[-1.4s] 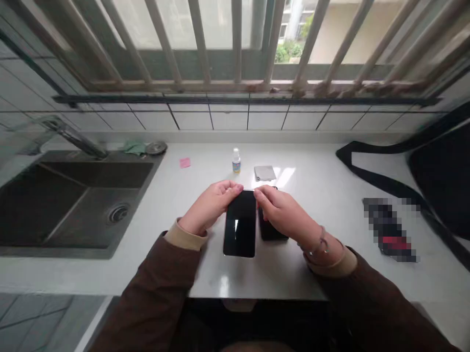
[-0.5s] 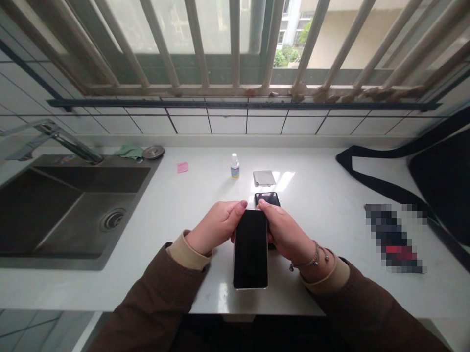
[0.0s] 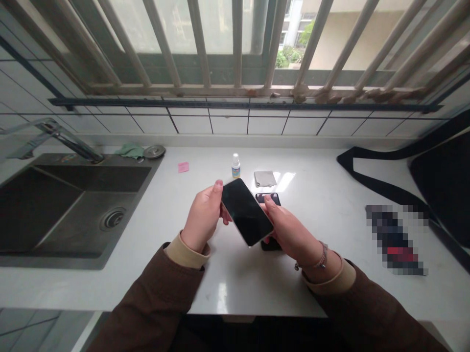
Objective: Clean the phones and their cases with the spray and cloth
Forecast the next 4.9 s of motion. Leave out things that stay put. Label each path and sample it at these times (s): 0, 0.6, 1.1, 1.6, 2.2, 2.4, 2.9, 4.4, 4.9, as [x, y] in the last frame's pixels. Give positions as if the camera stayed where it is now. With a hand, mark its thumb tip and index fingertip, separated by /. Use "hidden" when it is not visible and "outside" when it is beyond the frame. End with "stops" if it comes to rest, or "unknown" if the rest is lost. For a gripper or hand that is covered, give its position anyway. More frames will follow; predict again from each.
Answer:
smaller black-screened phone: [247, 211] [241, 199] [249, 201] [238, 203] [229, 204] [228, 207] [236, 208] [250, 209] [246, 212]
clear phone case: [247, 213] [240, 200] [249, 203] [238, 203] [228, 206] [226, 209] [227, 212] [208, 217] [206, 205]
left hand: [225, 181]/[229, 205] [212, 183]/[221, 199] [223, 193]/[230, 208] [211, 179]/[229, 190] [216, 184]/[238, 194] [219, 184]/[234, 193] [224, 184]/[239, 190] [209, 199]/[202, 190] [251, 253]/[254, 186]

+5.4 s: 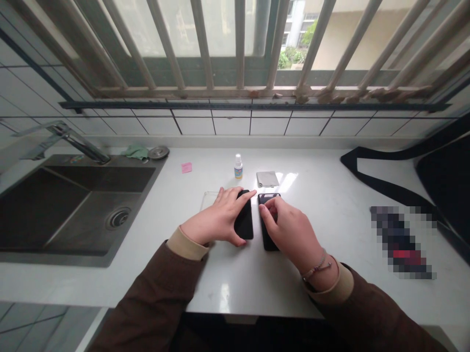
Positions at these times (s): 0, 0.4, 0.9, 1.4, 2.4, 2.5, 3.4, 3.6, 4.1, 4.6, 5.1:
larger black phone: [271, 220] [272, 219] [272, 217] [271, 211] [245, 229] [246, 231] [250, 247] [252, 243] [237, 194] [251, 196] [244, 195]
dark phone case: [271, 222] [272, 221] [272, 219] [271, 213] [245, 231] [246, 233] [250, 249] [252, 245] [236, 196] [249, 196] [243, 195]
left hand: [246, 244]/[257, 192] [248, 246]/[258, 197] [245, 220]/[243, 190] [225, 200]/[223, 190] [248, 200]/[252, 216] [250, 202]/[252, 217] [257, 218]/[250, 233] [256, 211]/[251, 227] [224, 183]/[230, 191] [249, 204]/[239, 214] [240, 203]/[233, 208]
right hand: [262, 208]/[266, 211] [259, 215]/[274, 204] [264, 214]/[275, 199] [261, 212]/[270, 198] [267, 195]/[257, 213] [267, 195]/[256, 214] unknown

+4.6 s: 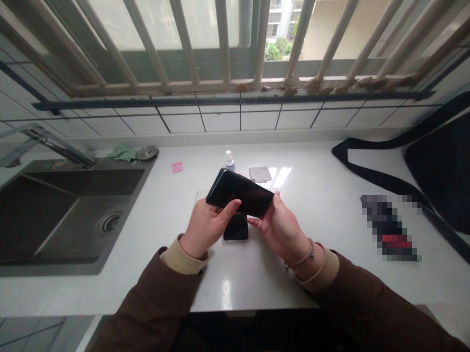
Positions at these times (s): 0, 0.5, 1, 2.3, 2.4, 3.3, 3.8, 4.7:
larger black phone: [240, 194] [233, 193] [225, 190] [238, 216] [243, 210] [270, 201] [267, 207] [296, 207]
dark phone case: [239, 194] [232, 193] [225, 192] hidden hidden [268, 223] [268, 223] [265, 213]
left hand: [240, 202]/[231, 212] [231, 202]/[225, 207] [219, 188]/[220, 188] unknown
right hand: [274, 190]/[255, 190] [269, 188]/[246, 189] [264, 190]/[253, 193] [246, 211]/[248, 222] [252, 203]/[252, 215] [275, 191]/[271, 202] [267, 198]/[271, 210] [294, 204]/[305, 211]

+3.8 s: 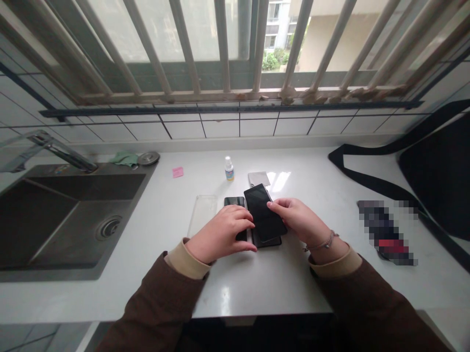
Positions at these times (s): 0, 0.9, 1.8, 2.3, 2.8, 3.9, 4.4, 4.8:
larger black phone: [265, 212] [293, 211] [293, 214] [291, 215] [288, 202] stops
dark phone case: [266, 231] [262, 218] [262, 217] [258, 219] stops
small clear bottle cap: [228, 160] [228, 160] [228, 160] [228, 160] [228, 160] [228, 160] [225, 165] [223, 169]
left hand: [257, 253]/[257, 231] [257, 251]/[261, 230] [260, 249]/[266, 228] [262, 250]/[266, 226] [228, 189]/[225, 196] [219, 195]/[213, 198] [215, 186]/[213, 189] [220, 183]/[214, 171]
right hand: [265, 203]/[269, 215] [292, 208]/[302, 216] [296, 212]/[303, 217] [296, 207]/[303, 205] [273, 182]/[275, 186] [262, 183]/[258, 182] [233, 166]/[219, 158] [224, 168]/[222, 168]

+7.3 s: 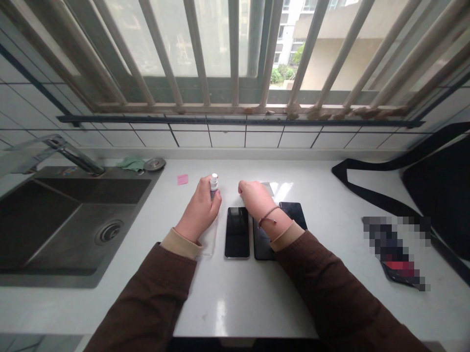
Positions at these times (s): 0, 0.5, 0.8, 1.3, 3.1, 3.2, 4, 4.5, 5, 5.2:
small spray bottle: [214, 188] [218, 186] [217, 187] [226, 198] [263, 207] [263, 211] [266, 215] [264, 220] stops
gray cleaning cloth: [266, 189] [260, 190] [261, 190] [249, 180] [241, 204] [241, 205] [235, 206] [245, 212] stops
left hand: [218, 192]/[218, 180] [223, 193]/[222, 176] [222, 192]/[221, 178] [236, 201]/[238, 196] [245, 209]/[246, 198] [245, 209]/[246, 196] [241, 202]/[244, 198] [238, 200]/[253, 200] stops
right hand: [244, 193]/[241, 193] [265, 189]/[264, 188] [271, 188]/[264, 188] [263, 180]/[252, 186] [257, 212]/[255, 189] [255, 214]/[253, 189] [253, 212]/[257, 220] [257, 206]/[265, 236] [263, 201]/[263, 231] [260, 204]/[263, 233]

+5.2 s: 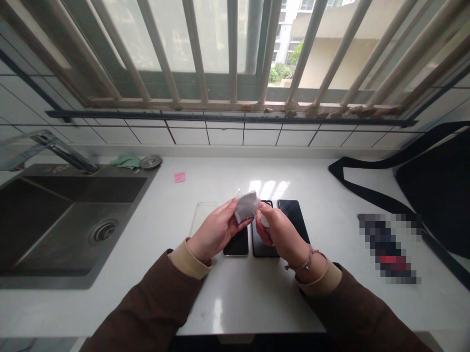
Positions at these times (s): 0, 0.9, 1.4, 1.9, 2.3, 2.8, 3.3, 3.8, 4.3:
clear phone case: [203, 217] [203, 217] [203, 217] [203, 217] [203, 217] [203, 217] [204, 223] [204, 227] [222, 222]
small spray bottle: [264, 218] [264, 220] [264, 212] [264, 180] [257, 180] stops
gray cleaning cloth: [246, 207] [244, 208] [236, 207] [237, 212] [238, 213] [238, 210] [256, 209] stops
left hand: [238, 199]/[250, 198] [235, 198]/[250, 195] [228, 195]/[242, 194] [232, 198]/[244, 202] [235, 198]/[246, 203] [234, 196]/[248, 198] [232, 196]/[234, 195] [195, 208]/[193, 213] [230, 201]/[232, 208]
right hand: [259, 202]/[262, 231] [257, 203]/[262, 235] [254, 200]/[254, 213] [259, 172]/[256, 171] [251, 175]/[250, 175] [279, 178]/[274, 169] [266, 203]/[252, 206] [265, 203]/[255, 204] [263, 205]/[254, 206]

